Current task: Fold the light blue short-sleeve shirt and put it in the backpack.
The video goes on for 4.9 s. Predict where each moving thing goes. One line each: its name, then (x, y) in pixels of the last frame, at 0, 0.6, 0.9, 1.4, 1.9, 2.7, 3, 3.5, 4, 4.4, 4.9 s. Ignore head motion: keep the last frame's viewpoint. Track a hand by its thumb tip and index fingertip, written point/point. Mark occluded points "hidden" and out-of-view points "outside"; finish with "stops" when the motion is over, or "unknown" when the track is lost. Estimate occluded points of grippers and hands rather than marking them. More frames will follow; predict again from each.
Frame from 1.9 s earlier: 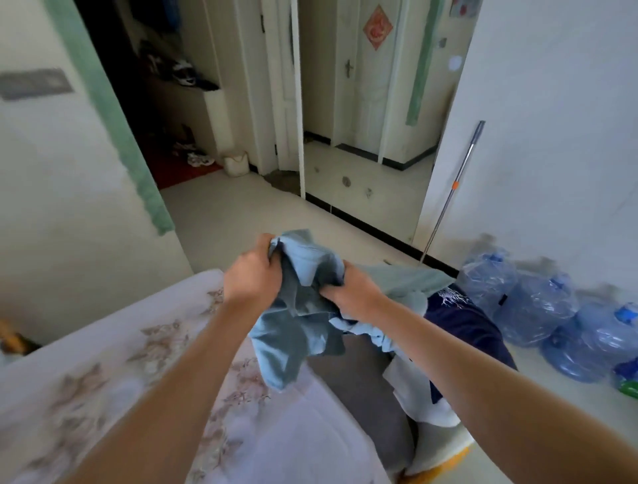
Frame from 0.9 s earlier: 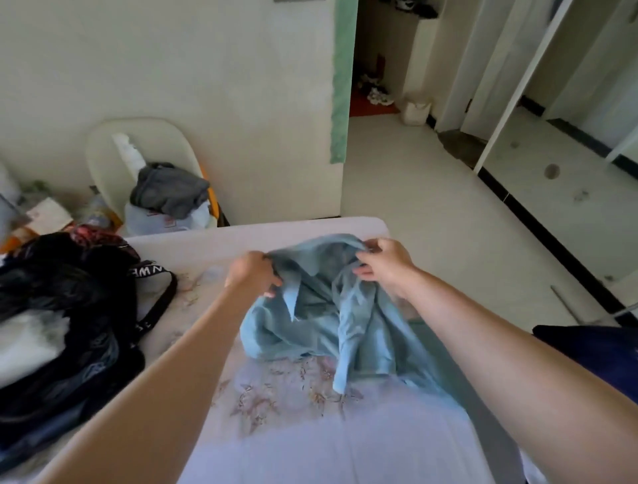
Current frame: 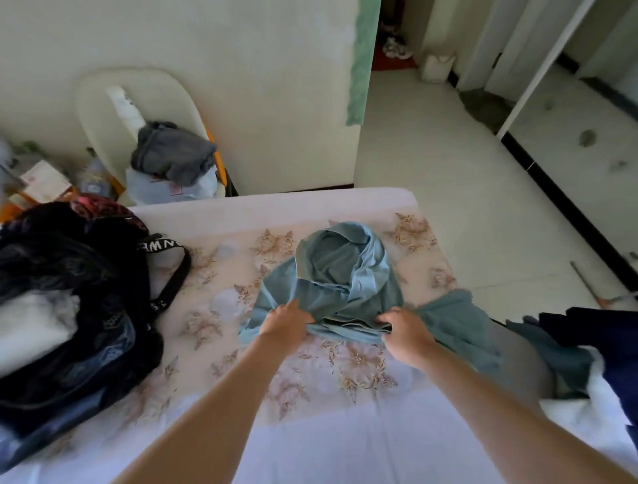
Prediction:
light blue short-sleeve polo shirt: (341, 294) (255, 397) (263, 392) (287, 312) (287, 308) (283, 303) (297, 299) (290, 288) (279, 301) (285, 302) (277, 316)
left hand: (300, 329)/(312, 321) (198, 343)/(181, 331) (211, 332)/(216, 332) (251, 276)/(260, 272) (242, 342)/(265, 345) (263, 333)/(264, 326) (278, 307)/(284, 302) (289, 312)/(293, 319) (283, 378)/(296, 340) (277, 335)/(283, 309) (289, 366)/(289, 351)
right hand: (392, 332)/(375, 318) (272, 346)/(294, 367) (318, 296)/(319, 299) (321, 269)/(316, 248) (347, 349)/(338, 348) (333, 318)/(328, 321) (371, 289)/(367, 275) (335, 342)/(340, 339) (355, 350)/(327, 335) (335, 348)/(325, 344) (364, 357)/(335, 347)

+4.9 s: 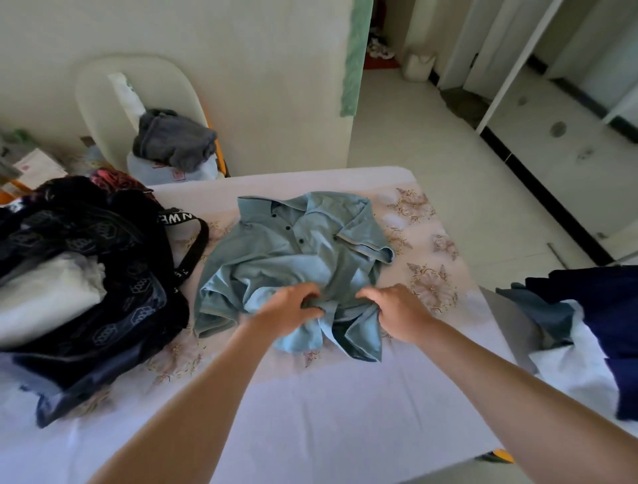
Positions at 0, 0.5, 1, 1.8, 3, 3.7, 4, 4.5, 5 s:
light blue short-sleeve polo shirt: (304, 271) (307, 354) (325, 330) (333, 286) (333, 275) (350, 282) (335, 288) (317, 295) (304, 280)
left hand: (319, 313)/(318, 302) (259, 416)/(257, 425) (332, 288)/(343, 273) (306, 219)/(319, 207) (293, 193)/(290, 185) (373, 226)/(366, 204) (319, 224)/(320, 213) (223, 265)/(212, 259) (190, 229)/(193, 211)
right hand: (385, 305)/(358, 298) (380, 376)/(364, 378) (385, 280)/(376, 268) (382, 240)/(367, 220) (369, 232)/(370, 215) (423, 226)/(417, 208) (374, 248)/(374, 239) (282, 217)/(287, 192) (279, 203)/(283, 189)

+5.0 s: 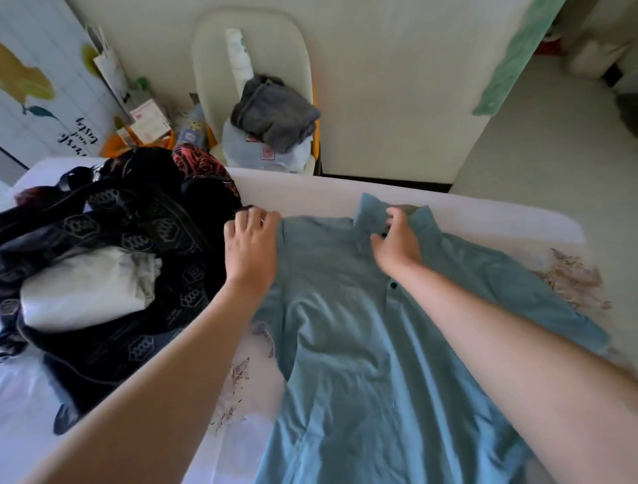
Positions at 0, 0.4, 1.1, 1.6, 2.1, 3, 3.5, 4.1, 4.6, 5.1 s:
light blue short-sleeve polo shirt: (384, 354) (372, 374) (383, 423) (395, 483) (410, 463) (416, 324) (400, 301) (413, 430) (415, 428) (413, 400)
left hand: (261, 246)/(270, 223) (294, 314)/(293, 281) outside outside outside (345, 247)/(364, 230) (363, 387)/(360, 333) (258, 432)/(272, 417) (328, 460)/(344, 412) (306, 276)/(315, 262)
right hand: (377, 233)/(387, 215) (372, 316)/(372, 282) outside outside outside (524, 282)/(521, 265) (410, 383)/(395, 337) outside (440, 365)/(427, 328) (489, 311)/(498, 292)

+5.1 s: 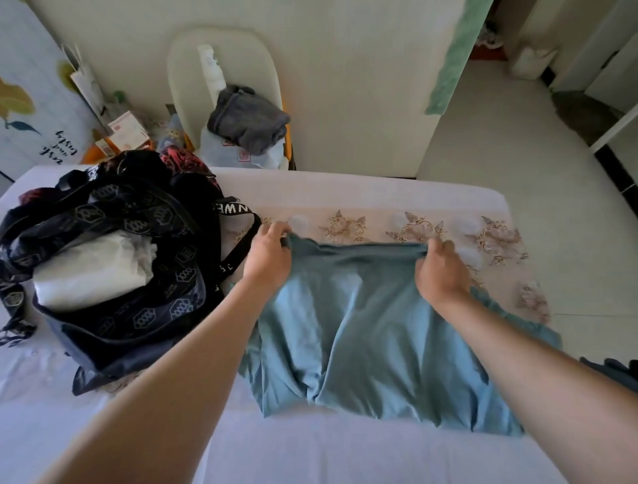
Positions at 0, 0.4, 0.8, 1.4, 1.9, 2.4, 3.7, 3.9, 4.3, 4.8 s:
light blue short-sleeve polo shirt: (374, 334) (368, 337) (374, 340) (358, 357) (344, 364) (345, 364) (375, 360) (374, 365) (358, 345) (402, 362)
left hand: (282, 244)/(289, 233) (272, 320)/(272, 294) (267, 377)/(265, 391) (231, 407)/(230, 380) (210, 418)/(223, 416) (353, 402)/(360, 384) (416, 275)/(423, 254) (422, 311)/(425, 284) (476, 333)/(490, 314) (509, 341)/(524, 354)
right hand: (429, 262)/(435, 247) (370, 314)/(364, 282) (348, 425)/(348, 388) (362, 446)/(350, 416) (367, 442)/(370, 440) (472, 434)/(475, 442) (484, 288)/(501, 265) (451, 333)/(449, 311) (512, 367)/(527, 352) (524, 389)/(544, 402)

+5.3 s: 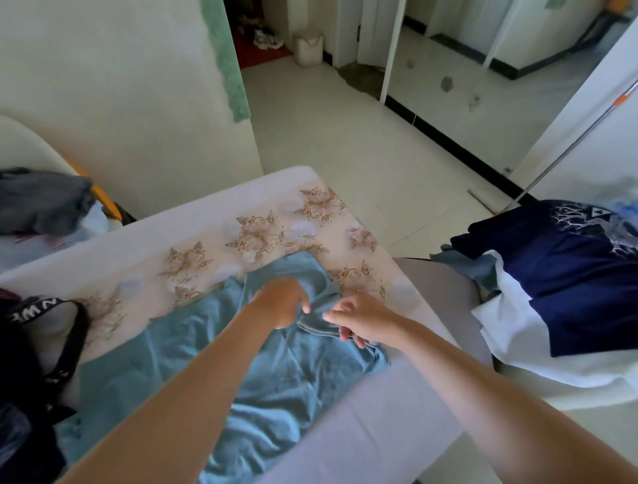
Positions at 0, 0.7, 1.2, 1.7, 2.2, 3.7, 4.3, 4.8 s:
light blue short-sleeve polo shirt: (259, 374) (238, 356) (222, 391) (186, 424) (192, 422) (209, 379) (186, 391) (175, 412)
left hand: (290, 305)/(310, 313) (324, 300)/(356, 282) (260, 315)/(270, 309) (177, 398)/(188, 373) (204, 334)/(214, 325) (213, 275)/(217, 265) (244, 337)/(226, 309) (269, 429)/(244, 374)
right hand: (330, 316)/(338, 324) (348, 349)/(358, 329) (313, 349)/(317, 345) (241, 392)/(233, 366) (251, 352)/(251, 332) (269, 351)/(296, 348) (294, 376)/(304, 373) (325, 387)/(329, 390)

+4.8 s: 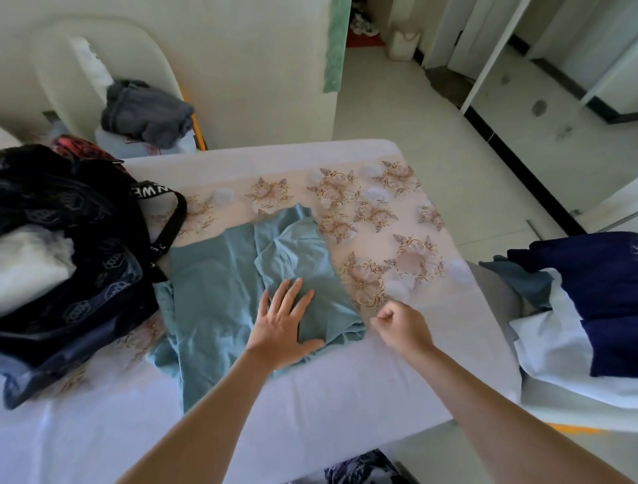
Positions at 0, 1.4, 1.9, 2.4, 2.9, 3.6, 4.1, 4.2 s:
light blue short-sleeve polo shirt: (249, 299) (268, 301) (275, 295) (283, 296) (311, 281) (317, 277) stops
left hand: (321, 339)/(308, 291) (173, 346)/(169, 347) (223, 336)/(213, 338) (214, 353)/(210, 354) (296, 303)/(284, 297) (328, 340)/(319, 292) (312, 369)/(316, 334) (308, 358)/(314, 337)
right hand: (377, 322)/(381, 325) (181, 288)/(180, 269) (244, 258)/(229, 282) (216, 281)/(204, 291) (304, 230)/(294, 240) (356, 281)/(358, 265) (343, 363)/(330, 311) (344, 361)/(332, 312)

